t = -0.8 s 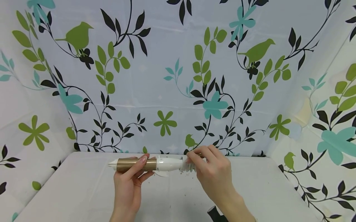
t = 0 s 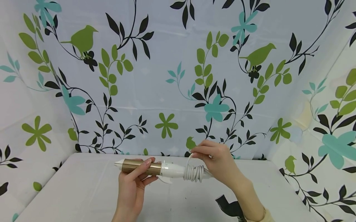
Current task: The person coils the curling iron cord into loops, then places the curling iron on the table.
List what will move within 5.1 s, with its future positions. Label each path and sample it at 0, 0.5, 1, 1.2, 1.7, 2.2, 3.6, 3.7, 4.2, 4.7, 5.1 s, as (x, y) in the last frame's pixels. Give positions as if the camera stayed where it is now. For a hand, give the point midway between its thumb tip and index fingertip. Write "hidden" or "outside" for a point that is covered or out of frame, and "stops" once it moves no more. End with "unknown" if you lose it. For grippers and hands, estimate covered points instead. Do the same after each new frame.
white and gold curling iron with cord: (165, 170) (165, 171) (166, 171) (165, 170) (160, 166) (160, 167) (164, 167) (166, 169) (173, 173) (177, 184) (179, 194)
left hand: (144, 160) (143, 161) (145, 161) (143, 161) (139, 159) (138, 159) (144, 160) (146, 161) (154, 167) (156, 174) (162, 186)
right hand: (188, 156) (190, 158) (186, 165) (182, 168) (174, 178) (177, 182) (180, 179) (182, 178) (187, 179) (187, 187) (189, 195)

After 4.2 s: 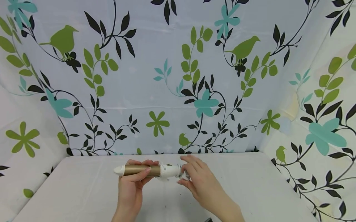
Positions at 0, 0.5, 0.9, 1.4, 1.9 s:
white and gold curling iron with cord: (163, 171) (168, 181) (171, 191) (170, 200) hidden
left hand: (144, 166) (147, 173) (154, 184) (154, 202) unknown
right hand: (177, 175) (178, 183) (181, 191) (181, 198) unknown

